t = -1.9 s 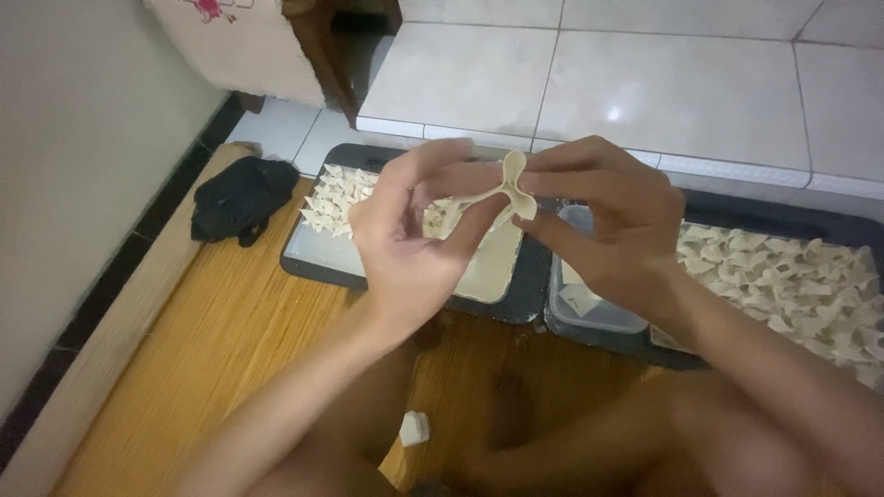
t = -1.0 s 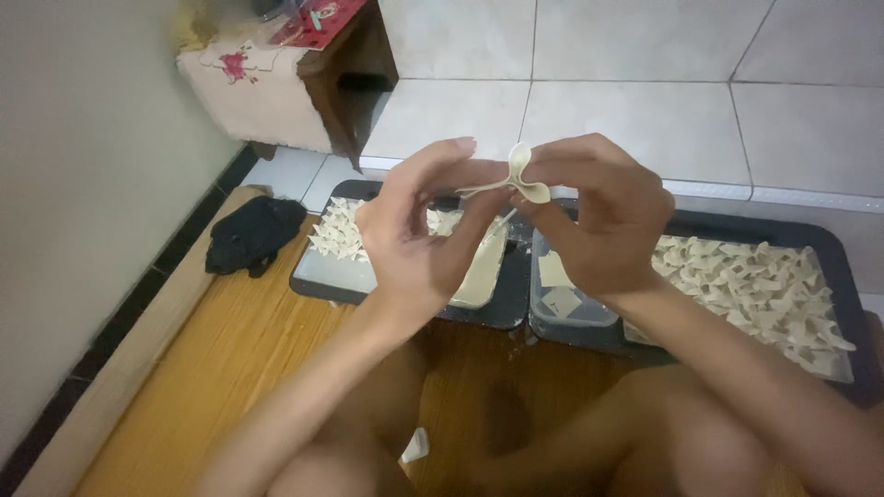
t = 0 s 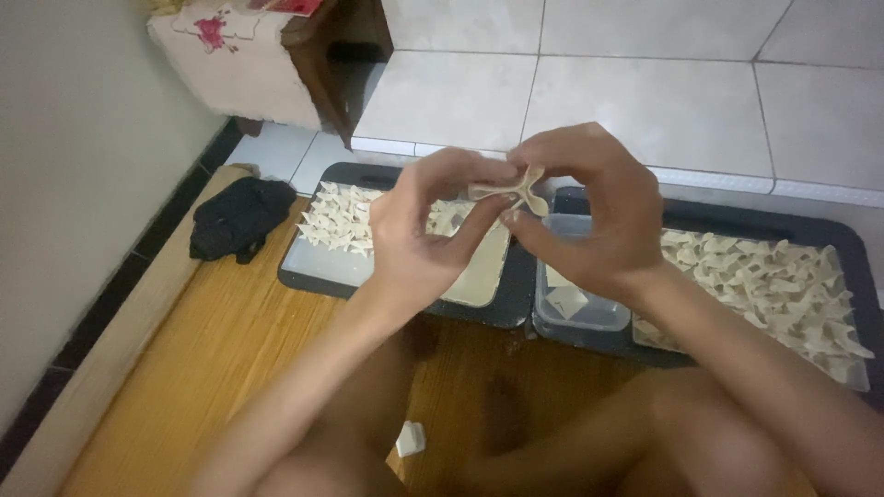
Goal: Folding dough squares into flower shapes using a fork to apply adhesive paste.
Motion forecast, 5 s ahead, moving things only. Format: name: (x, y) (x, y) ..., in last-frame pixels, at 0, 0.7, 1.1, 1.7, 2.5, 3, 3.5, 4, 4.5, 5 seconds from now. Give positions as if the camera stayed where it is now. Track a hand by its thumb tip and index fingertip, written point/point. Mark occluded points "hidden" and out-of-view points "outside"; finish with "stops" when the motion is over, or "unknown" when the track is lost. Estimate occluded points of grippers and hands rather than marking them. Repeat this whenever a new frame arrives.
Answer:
flower-folded dough piece: (519, 189) (512, 186) (508, 179) (513, 177) (507, 170) (513, 174) (518, 176) (505, 192) (498, 200) (505, 208)
left hand: (508, 193)/(480, 161) (474, 179)/(480, 194) (480, 180)/(486, 185) (486, 183)/(488, 187) (476, 193)/(493, 164) (485, 204)/(504, 170) (482, 198)/(510, 180) (483, 208)/(484, 185) (488, 205)/(488, 197) (496, 206)/(492, 199)
right hand: (508, 199)/(525, 162) (525, 182)/(527, 177) (522, 176)/(523, 176) (526, 175)/(536, 172) (528, 170)/(529, 170) (531, 166)/(531, 168) (530, 171)/(529, 174) (517, 186)/(507, 176) (502, 202)/(526, 148) (521, 198)/(521, 185)

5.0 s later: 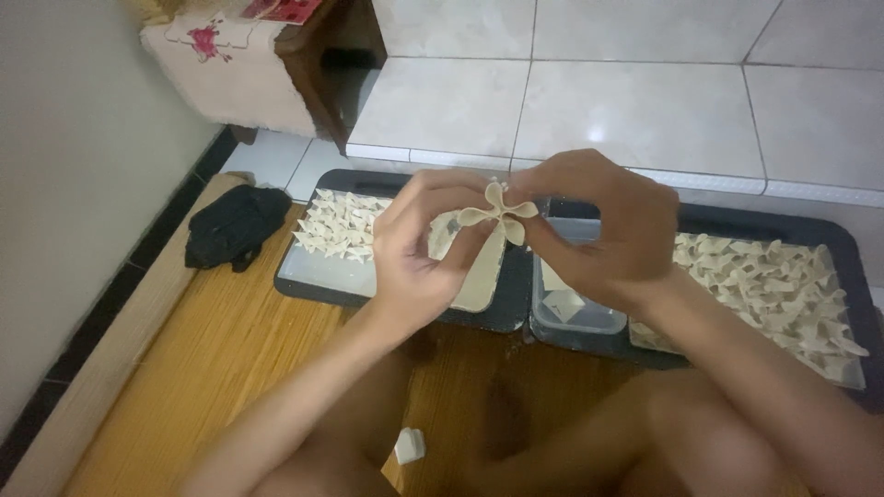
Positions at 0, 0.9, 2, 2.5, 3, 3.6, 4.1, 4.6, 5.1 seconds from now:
flower-folded dough piece: (499, 213) (483, 183) (504, 219) (504, 221) (493, 198) (499, 183) (494, 208) stops
left hand: (490, 210)/(485, 204) (475, 198)/(474, 185) (488, 215)/(478, 204) (491, 213)/(478, 206) (476, 200)/(462, 180) (474, 209)/(465, 181) (477, 211)/(455, 169) (482, 212)/(457, 186) (479, 214)/(458, 188)
right hand: (514, 202)/(514, 189) (493, 208)/(501, 185) (502, 216)/(513, 205) (502, 215)/(511, 208) (503, 198)/(505, 181) (509, 190)/(506, 181) (497, 207)/(500, 204) stops

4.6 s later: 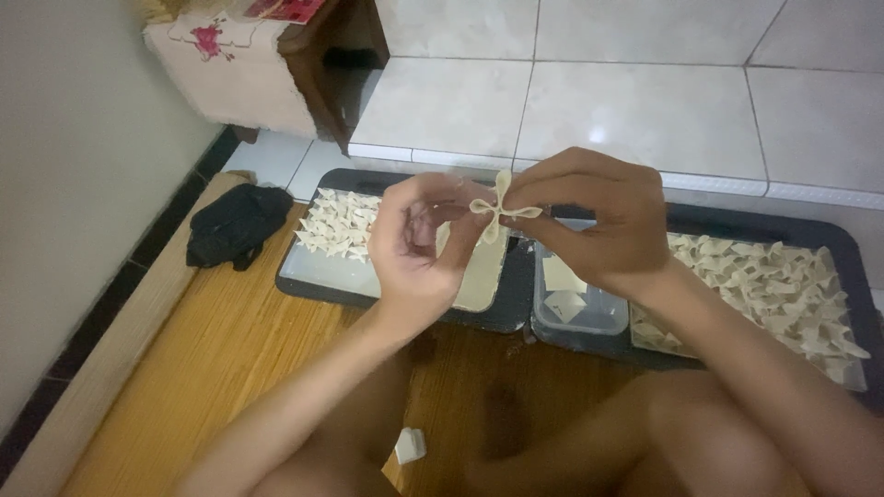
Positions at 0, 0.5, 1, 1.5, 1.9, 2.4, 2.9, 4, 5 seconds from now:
flower-folded dough piece: (499, 210) (496, 210) (495, 208) (489, 205) (479, 219) (435, 248) (350, 241) (303, 255) (295, 255)
left hand: (483, 212)/(459, 185) (481, 213)/(459, 187) (483, 214)/(460, 189) (477, 211)/(453, 178) (390, 183)/(353, 140) (271, 194)/(207, 169) (129, 231)/(18, 225) (114, 247)/(9, 239) (113, 240)/(21, 231)
right hand: (499, 209)/(506, 207) (497, 213)/(504, 205) (499, 205)/(500, 201) (495, 203)/(493, 198) (486, 218)/(481, 216) (436, 249)/(430, 247) (359, 239)/(367, 248) (317, 250)/(313, 249) (310, 245)/(308, 238)

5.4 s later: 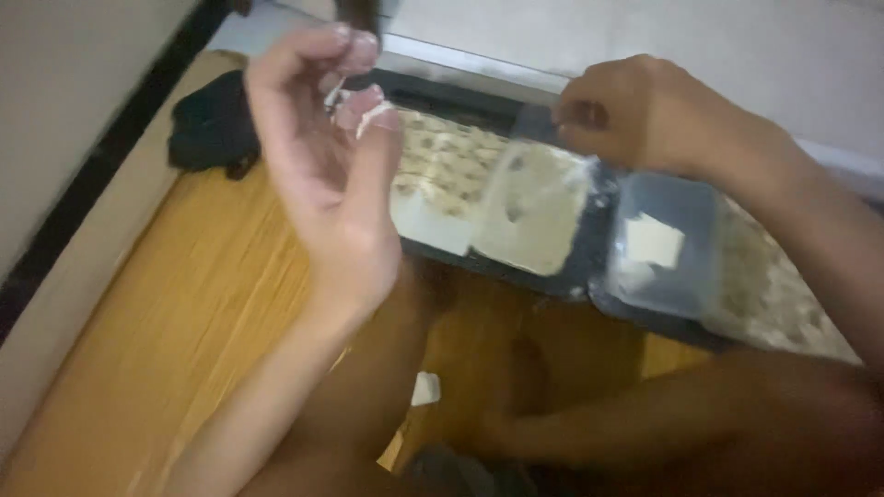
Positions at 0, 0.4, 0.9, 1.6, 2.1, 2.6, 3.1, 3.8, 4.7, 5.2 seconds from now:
flat dough square: (653, 242) (653, 242) (651, 242) (654, 238) (653, 237) (652, 232) (620, 151) (526, 178) (483, 193) (485, 206)
left hand: (395, 120)/(338, 43) (600, 181)/(617, 117) (587, 179)/(606, 119) (565, 176)/(572, 117) (547, 169)/(545, 117) (544, 171)/(544, 117) (588, 160)/(575, 129) (507, 169)/(520, 146) (471, 192)/(472, 173) (476, 204)/(478, 184)
right hand: (567, 132)/(567, 135) (648, 263)/(641, 212) (644, 253)/(649, 222) (644, 246)/(654, 225) (643, 244)/(657, 223) (653, 229)/(663, 217) (613, 154)/(634, 161) (594, 140)/(595, 147) (600, 179)/(585, 166) (597, 173)/(599, 179)

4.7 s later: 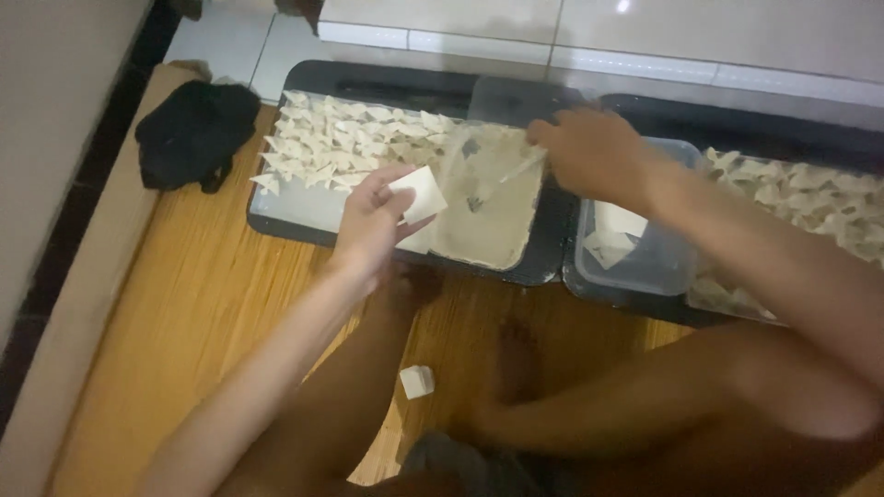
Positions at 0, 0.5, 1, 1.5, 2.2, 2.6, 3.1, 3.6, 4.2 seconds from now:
flat dough square: (417, 195) (430, 205) (429, 207) (435, 211) (415, 195) (421, 187) (432, 178) (436, 176) (429, 165)
metal fork: (514, 174) (504, 163) (524, 143) (500, 191) (526, 151) (539, 131) (522, 107) (510, 132) (505, 136)
left hand: (408, 194)/(411, 171) (421, 203)/(424, 179) (419, 208)/(429, 179) (422, 210)/(435, 185) (402, 195)/(410, 173) (409, 190)/(414, 161) (416, 190)/(419, 151) (417, 192)/(419, 147) (415, 189)/(413, 137)
right hand: (559, 156)/(543, 143) (548, 153)/(552, 159) (560, 109)/(596, 151) (526, 162)/(567, 183) (554, 137)/(564, 145) (584, 99)/(600, 125) (580, 95)/(583, 114) (557, 117)/(560, 135) (547, 124)/(541, 131)

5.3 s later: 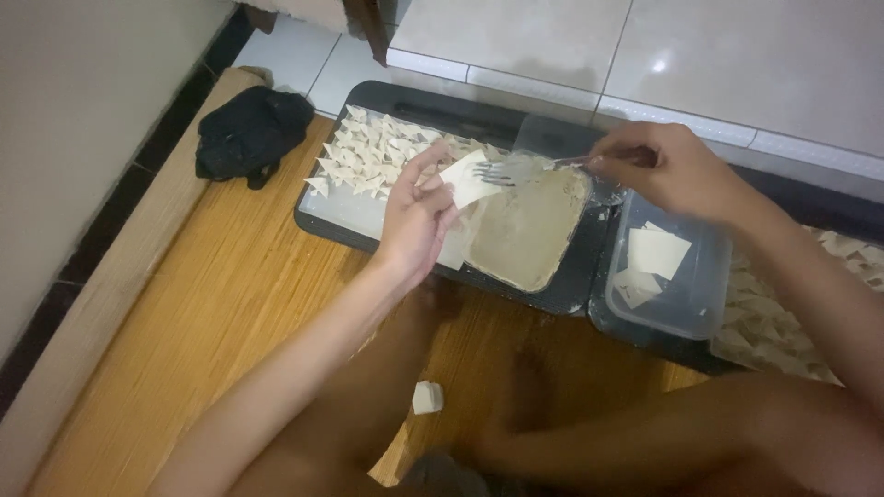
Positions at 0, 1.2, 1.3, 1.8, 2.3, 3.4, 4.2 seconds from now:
flat dough square: (471, 179) (471, 180) (470, 180) (469, 177) (477, 183) (452, 146) (547, 133)
metal fork: (555, 164) (556, 137) (556, 135) (560, 136) (556, 152) (578, 140) (574, 207)
left hand: (452, 195)/(447, 145) (450, 190)/(441, 144) (449, 189)/(440, 144) (449, 187)/(439, 142) (455, 194)/(449, 142) (437, 161)/(419, 112) (518, 149)/(515, 80)
right hand: (595, 161)/(585, 167) (604, 138)/(595, 145) (605, 136)/(597, 143) (610, 141)/(599, 143) (603, 146)/(596, 146) (623, 148)/(614, 148) (585, 145)/(577, 131)

